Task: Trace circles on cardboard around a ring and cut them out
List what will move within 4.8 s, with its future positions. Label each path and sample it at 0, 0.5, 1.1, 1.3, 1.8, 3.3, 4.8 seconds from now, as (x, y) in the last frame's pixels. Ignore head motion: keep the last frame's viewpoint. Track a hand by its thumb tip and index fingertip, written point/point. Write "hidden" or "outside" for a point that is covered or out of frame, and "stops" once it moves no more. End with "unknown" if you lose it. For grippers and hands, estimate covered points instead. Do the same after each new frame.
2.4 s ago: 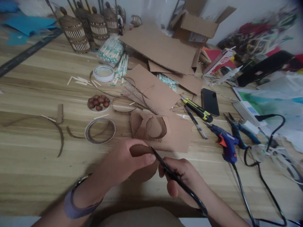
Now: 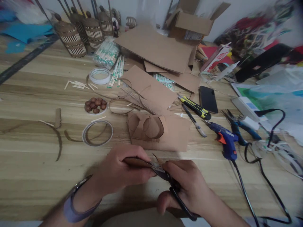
black scissors: (171, 183) (172, 183) (170, 181) (175, 178) (172, 180) (175, 167) (174, 164)
round cardboard disc: (139, 163) (138, 164) (139, 163) (140, 163) (143, 160) (143, 164) (149, 163)
left hand: (157, 172)/(147, 176) (156, 172)/(147, 175) (155, 175)/(146, 175) (156, 168)/(150, 167) (151, 163)/(146, 156) (149, 153)/(146, 149) (145, 141)/(149, 144)
right hand: (156, 219)/(167, 186) (153, 211)/(169, 187) (151, 207)/(168, 185) (169, 213)/(162, 173) outside/(159, 177) (160, 176)/(162, 164) (160, 153)/(161, 159)

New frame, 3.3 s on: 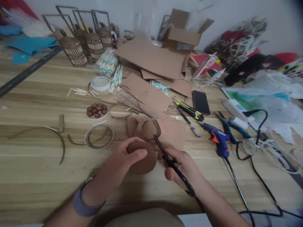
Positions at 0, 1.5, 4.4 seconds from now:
black scissors: (171, 163) (171, 161) (187, 151)
round cardboard disc: (142, 158) (147, 156) (107, 178)
left hand: (147, 152)/(145, 149) (144, 141)/(147, 144) (125, 135)/(129, 128)
right hand: (157, 171)/(160, 163) (157, 151)/(159, 158) (178, 146)/(182, 145)

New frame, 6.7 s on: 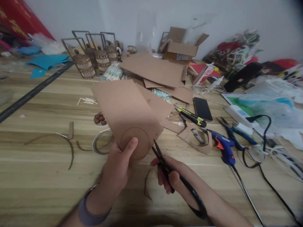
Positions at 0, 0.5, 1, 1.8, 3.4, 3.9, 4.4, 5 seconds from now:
black scissors: (169, 172) (164, 163) (164, 164) (164, 164) (167, 165) (168, 164) (170, 166) (172, 165)
cardboard sheet with traced circle: (128, 117) (129, 119) (129, 120) hidden (129, 124) (130, 125) (131, 126) (137, 128)
left hand: (138, 135)/(134, 132) (139, 137)/(134, 136) (139, 137)/(134, 138) unknown
right hand: (170, 171)/(151, 168) (170, 163)/(147, 163) (169, 165)/(147, 165) (164, 163)/(148, 167) (161, 166)/(156, 173) (162, 167)/(166, 175) (164, 171)/(170, 175) (172, 172)/(174, 177)

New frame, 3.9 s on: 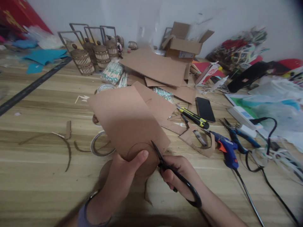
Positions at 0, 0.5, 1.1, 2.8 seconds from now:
black scissors: (170, 170) (172, 171) (175, 171) (177, 174)
cardboard sheet with traced circle: (131, 127) (132, 128) (137, 130) (142, 130)
right hand: (165, 174)/(168, 180) (167, 179)/(172, 180) (176, 181)/(177, 183) (163, 184)/(176, 184)

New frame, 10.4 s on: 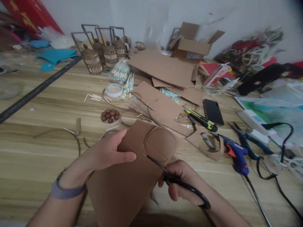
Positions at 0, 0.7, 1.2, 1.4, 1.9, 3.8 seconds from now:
black scissors: (174, 180) (177, 185) (177, 184) (177, 186) hidden (184, 189)
cardboard sheet with traced circle: (131, 172) (133, 174) (134, 174) (136, 174) (142, 170) (142, 177)
left hand: (138, 154)/(143, 132) (141, 156)/(145, 135) (144, 154)/(147, 137) (145, 152)/(148, 135) (145, 145)/(143, 132) (152, 156)/(153, 138)
right hand: (166, 197)/(161, 192) (175, 184)/(162, 194) (173, 180)/(166, 194) (172, 181)/(164, 193) unknown

